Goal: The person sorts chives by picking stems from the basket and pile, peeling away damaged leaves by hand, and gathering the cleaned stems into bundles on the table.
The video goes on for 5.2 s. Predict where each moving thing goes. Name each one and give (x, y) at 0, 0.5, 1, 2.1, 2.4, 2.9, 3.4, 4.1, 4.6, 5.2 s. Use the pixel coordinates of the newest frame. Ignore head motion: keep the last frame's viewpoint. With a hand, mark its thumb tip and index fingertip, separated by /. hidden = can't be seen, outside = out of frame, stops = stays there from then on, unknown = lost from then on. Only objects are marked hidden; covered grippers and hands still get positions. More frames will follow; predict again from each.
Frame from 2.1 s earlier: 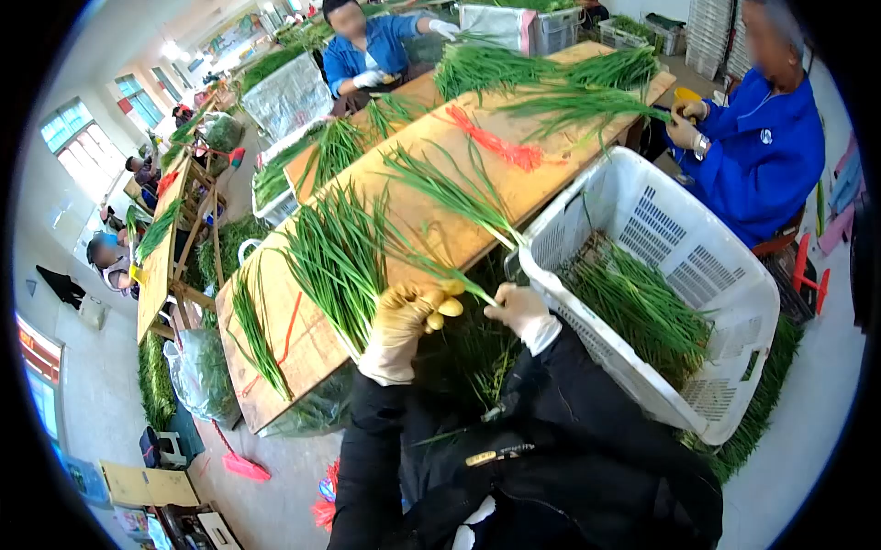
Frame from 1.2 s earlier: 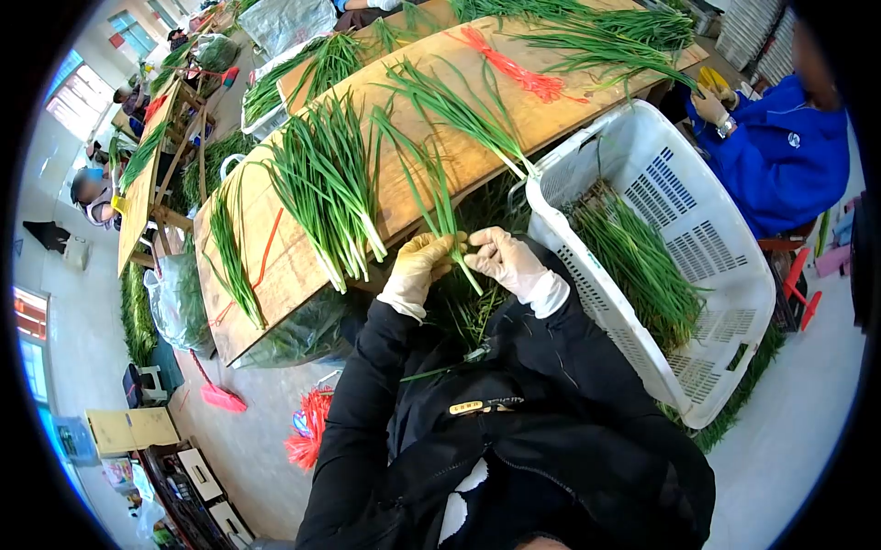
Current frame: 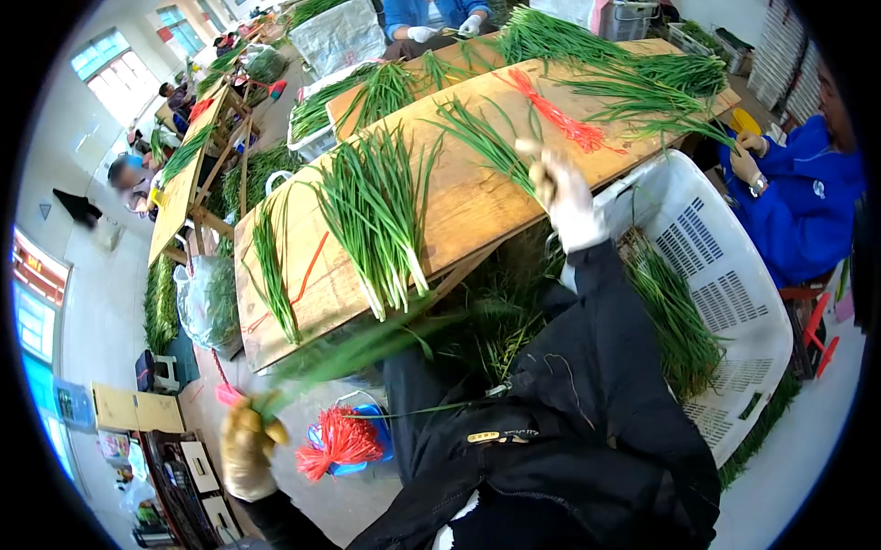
single chive stem: (344, 357) (314, 191) hidden hidden hidden hidden hidden hidden hidden hidden
pair of chive stems: (489, 147) (489, 147) (514, 162) (479, 244) (472, 247) (445, 243) (458, 242) (452, 245) (447, 249) (450, 260)
single chive stem: (542, 176) (542, 176) (542, 176) (542, 176) (542, 176) (496, 196) (484, 241) (489, 268) (489, 279) (498, 246)
left hand: (246, 414)/(260, 393) (306, 196)/(310, 186) (446, 267)/(445, 246) (483, 261)/(492, 259) (481, 256)/(491, 250) (460, 241)/(474, 238) (488, 256)/(495, 249) (478, 265)/(482, 262) (474, 272)/(479, 269) (477, 277)/(487, 268)
right hand: (547, 155)/(524, 151) (534, 310)/(531, 290) (560, 210)/(567, 220) (525, 237)/(523, 237) (532, 318)/(529, 307) (525, 252)/(535, 251) (494, 289)/(517, 264) (503, 277)/(517, 264) (590, 219)/(580, 220) (500, 299)/(514, 307)

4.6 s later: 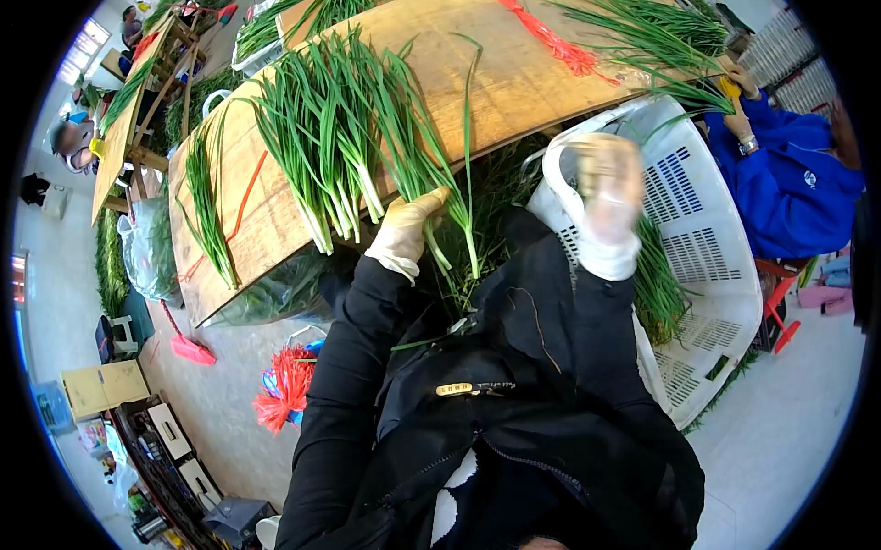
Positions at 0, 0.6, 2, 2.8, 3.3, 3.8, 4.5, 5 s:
single chive stem: (458, 203) (474, 166) hidden hidden hidden hidden hidden hidden
large bundle of cleaned chives: (317, 135) (317, 135) (321, 113) (370, 98) (370, 119) (481, 329) (408, 132) (451, 126)
left hand: (440, 195)/(446, 191) (445, 201)/(456, 191) (380, 163)/(292, 140) (332, 199)/(308, 141) (327, 172)/(325, 180) (361, 375)/(389, 320) (440, 231)/(453, 236) (464, 242)/(459, 218)
right hand: (605, 145)/(589, 144) (473, 229)/(488, 239) (445, 293)/(463, 293) (472, 285)/(475, 297) (334, 216)/(322, 232) (316, 400)/(292, 393) (410, 256)/(422, 284) (427, 241)/(435, 185)

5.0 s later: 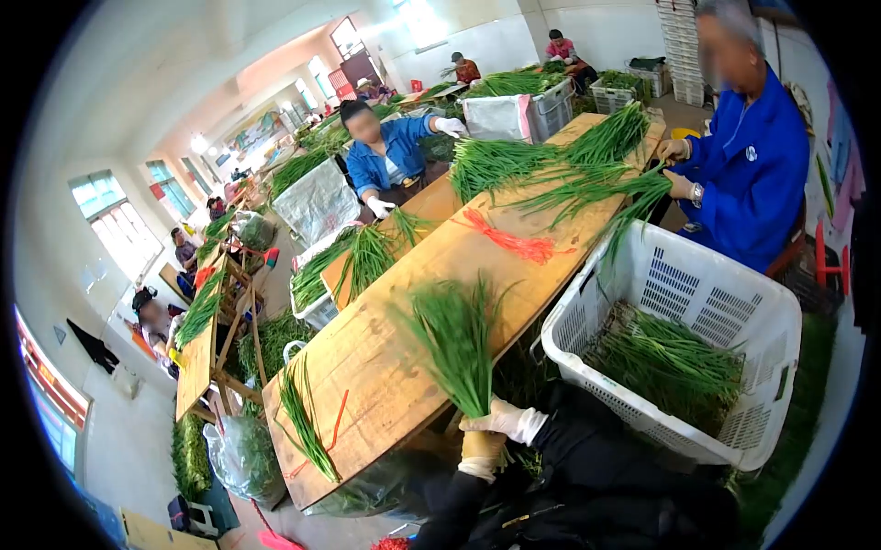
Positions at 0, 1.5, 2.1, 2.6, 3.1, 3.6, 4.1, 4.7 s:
large bundle of cleaned chives: (461, 351) (316, 326) (319, 335) (419, 332) (405, 383) (413, 388) (264, 430) (286, 437)
left hand: (501, 422)/(492, 407) (381, 335)/(379, 325) (373, 332)/(361, 314) (405, 384)/(410, 378) (449, 423)/(448, 418) (459, 452)/(430, 433) (287, 452)/(261, 436) (307, 456)/(282, 449)
right hand: (464, 426)/(464, 391) (417, 392)/(406, 340) (415, 362)/(403, 363) (439, 390)/(434, 396) (467, 466)/(447, 443) (404, 410)/(403, 397) (260, 425)/(265, 426) (297, 421)/(296, 414)

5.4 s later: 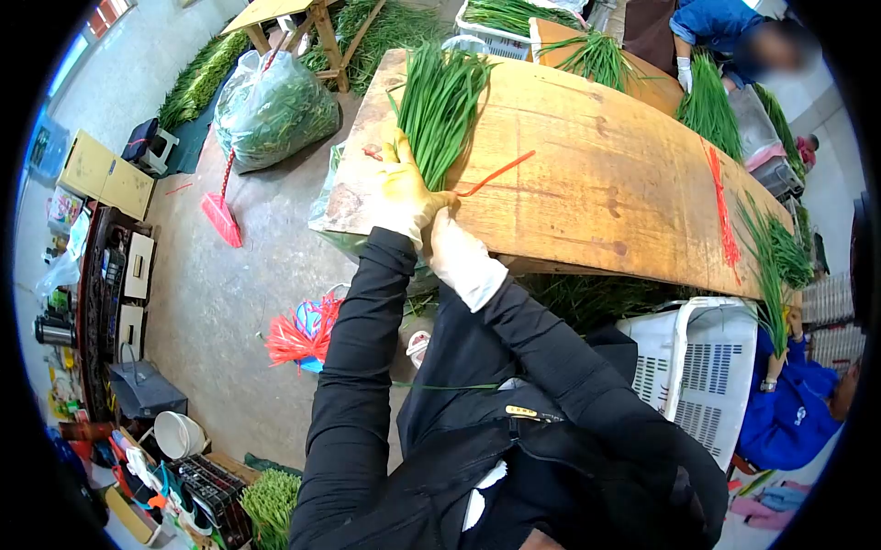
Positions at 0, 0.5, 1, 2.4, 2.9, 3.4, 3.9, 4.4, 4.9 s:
large bundle of cleaned chives: (438, 124) (436, 129) (437, 125) (454, 121) (487, 123) stops
red tie string: (478, 187) (456, 191) (456, 175) (527, 195) (490, 167) stops
left hand: (453, 195)/(394, 133) (443, 207)/(386, 139) (444, 216)/(395, 142) (437, 202)/(407, 139) (378, 173)/(372, 153) (370, 169)/(368, 134) (469, 206)/(474, 150) (477, 208)/(480, 149) (571, 229)/(582, 178)
right hand: (430, 249)/(445, 213) (459, 196)/(461, 187) (460, 180)/(465, 169) (451, 160)/(459, 148) (485, 171)/(491, 161) (507, 171)/(510, 168) (515, 200)/(516, 176) (602, 359)/(604, 348) (654, 425)/(655, 419)

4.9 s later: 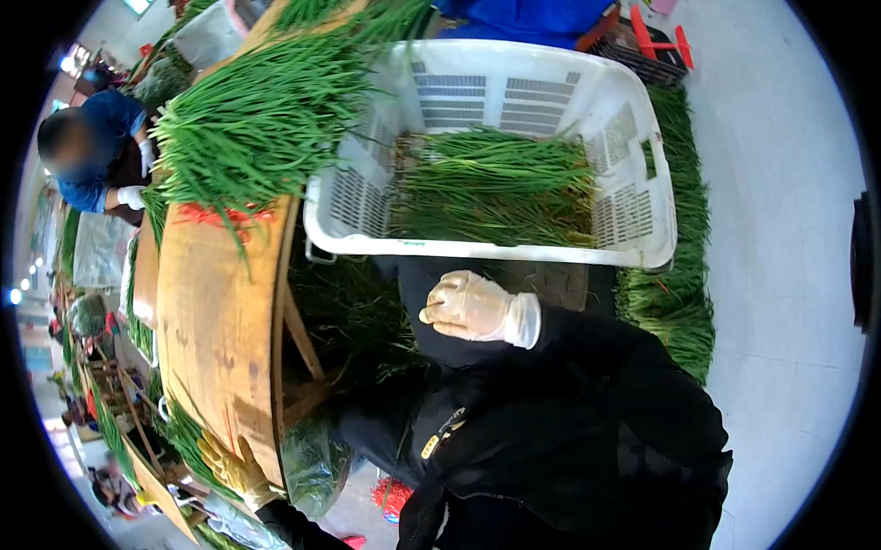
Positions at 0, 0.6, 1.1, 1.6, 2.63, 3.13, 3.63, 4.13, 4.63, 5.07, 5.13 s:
handful of untrimmed chives: (496, 154) (496, 154) (477, 148) (477, 164) (468, 153) (479, 160) (490, 167) (490, 167) hidden hidden hidden
large bunch of untrimmed chives: (496, 209) (496, 209) (496, 209) (496, 209) (496, 209) (496, 209) (496, 209) (496, 209) (494, 196) (513, 168) (516, 156)
left hand: (242, 439)/(207, 433) (296, 287)/(252, 255) stops
right hand: (437, 328)/(433, 319) (466, 208)/(462, 202) (422, 164)/(426, 164) (408, 174)/(410, 169) (404, 94)/(401, 80) unknown

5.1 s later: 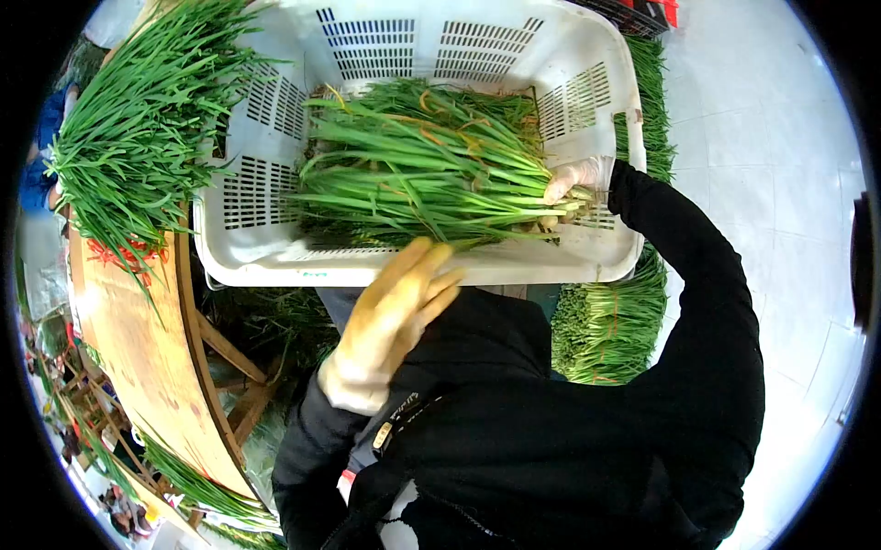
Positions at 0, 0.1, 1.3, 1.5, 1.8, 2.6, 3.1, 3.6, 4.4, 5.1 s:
large bunch of untrimmed chives: (434, 179) (432, 169) (369, 201) (336, 226) (337, 218) (59, 252) (94, 340) (151, 340) (171, 344) (182, 334)
left hand: (415, 287)/(420, 237) (439, 248)/(449, 225) (386, 220)/(397, 217) (345, 257)/(362, 236) (346, 272)/(359, 265) unknown
right hand: (545, 197)/(540, 208) (552, 193)/(546, 208) (488, 231)/(486, 227) (537, 227)/(539, 211) (432, 137)/(426, 153) (551, 170)/(543, 177) (565, 203)/(486, 105) (85, 451)/(66, 425) (167, 447)/(163, 410) (161, 428)/(163, 379)

